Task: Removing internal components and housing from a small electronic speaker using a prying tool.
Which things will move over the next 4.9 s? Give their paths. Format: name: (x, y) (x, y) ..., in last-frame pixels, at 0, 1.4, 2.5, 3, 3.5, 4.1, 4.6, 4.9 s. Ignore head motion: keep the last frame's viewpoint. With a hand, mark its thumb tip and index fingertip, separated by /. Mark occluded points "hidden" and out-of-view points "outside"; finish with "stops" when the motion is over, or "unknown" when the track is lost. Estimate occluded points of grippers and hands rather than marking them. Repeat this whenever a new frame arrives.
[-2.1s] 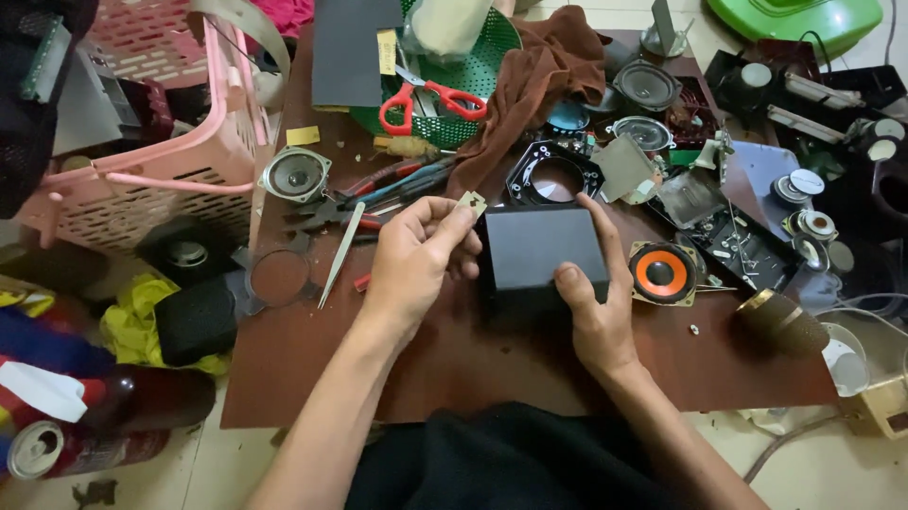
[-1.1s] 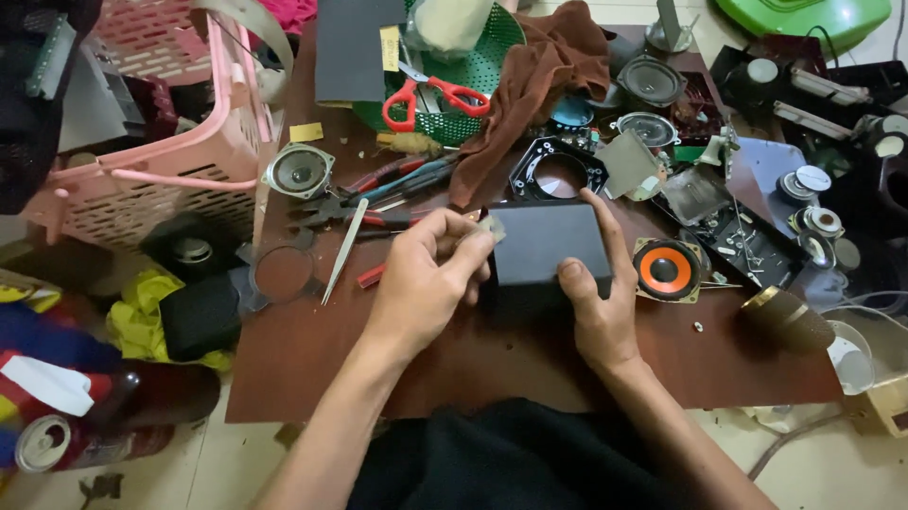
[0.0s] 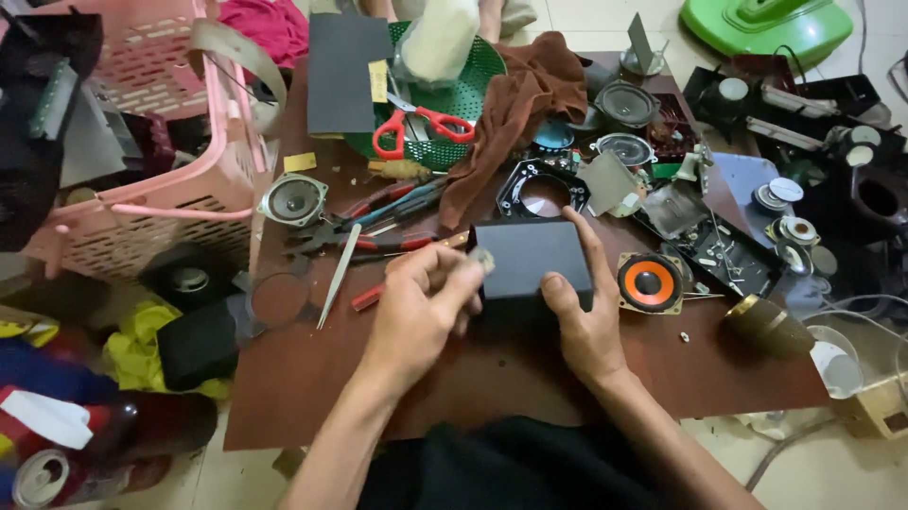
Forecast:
black speaker housing: (531, 272) (525, 276) (509, 258) (526, 252) stops
small metal prying blade: (481, 259) (471, 243) (445, 222) (464, 217) (448, 215) (470, 208) stops
left hand: (482, 267)/(483, 275) (472, 253)/(474, 258) (456, 230)/(464, 234) (467, 223)/(480, 229) (452, 227)/(458, 230) (465, 219)/(462, 216) stops
right hand: (543, 281)/(564, 210) (538, 282)/(556, 214) (590, 178)/(562, 178) (513, 316)/(594, 179) (535, 313)/(568, 198) (514, 295)/(555, 197) stops

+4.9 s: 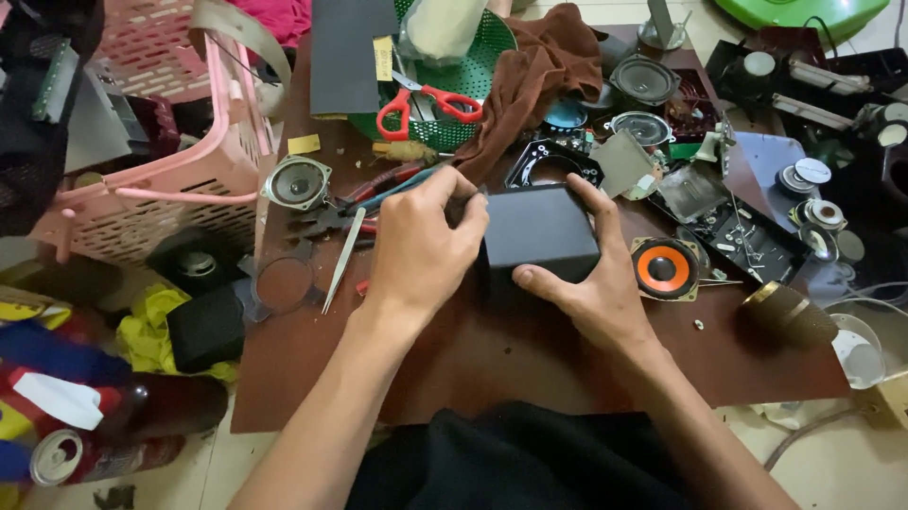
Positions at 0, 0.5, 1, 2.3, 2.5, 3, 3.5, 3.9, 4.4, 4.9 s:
small metal prying blade: (481, 191) (483, 193) (482, 196) (477, 208) (484, 206) (487, 207) (490, 202) (495, 202) (498, 204) (502, 212)
left hand: (477, 203)/(471, 202) (479, 208)/(476, 205) (476, 211)/(473, 210) (471, 219)/(466, 217) (478, 220)/(474, 216) (486, 220)/(486, 219) (488, 216)/(488, 215) (493, 218)/(492, 214) (496, 213)/(490, 213) (499, 219)/(494, 220)
right hand: (523, 279)/(570, 181) (520, 279)/(570, 179) (526, 281)/(568, 176) (498, 279)/(583, 201) (501, 280)/(588, 202) (511, 271)/(582, 198) (512, 269)/(591, 206) (509, 269)/(591, 204) (527, 261)/(587, 193) (534, 256)/(586, 206)

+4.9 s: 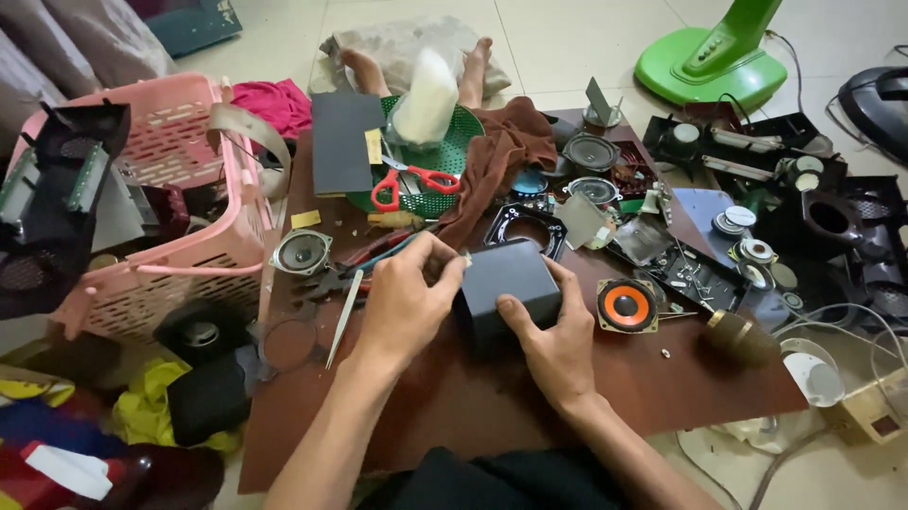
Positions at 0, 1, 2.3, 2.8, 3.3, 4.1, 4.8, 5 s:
small metal prying blade: (464, 259) (446, 252) (444, 243) (447, 250) stops
left hand: (462, 266)/(457, 266) (448, 259)/(443, 254) (440, 252)/(440, 255) (444, 258)/(440, 259) (441, 261)/(438, 264) stops
right hand: (494, 296)/(538, 251) (489, 312)/(523, 232) stops

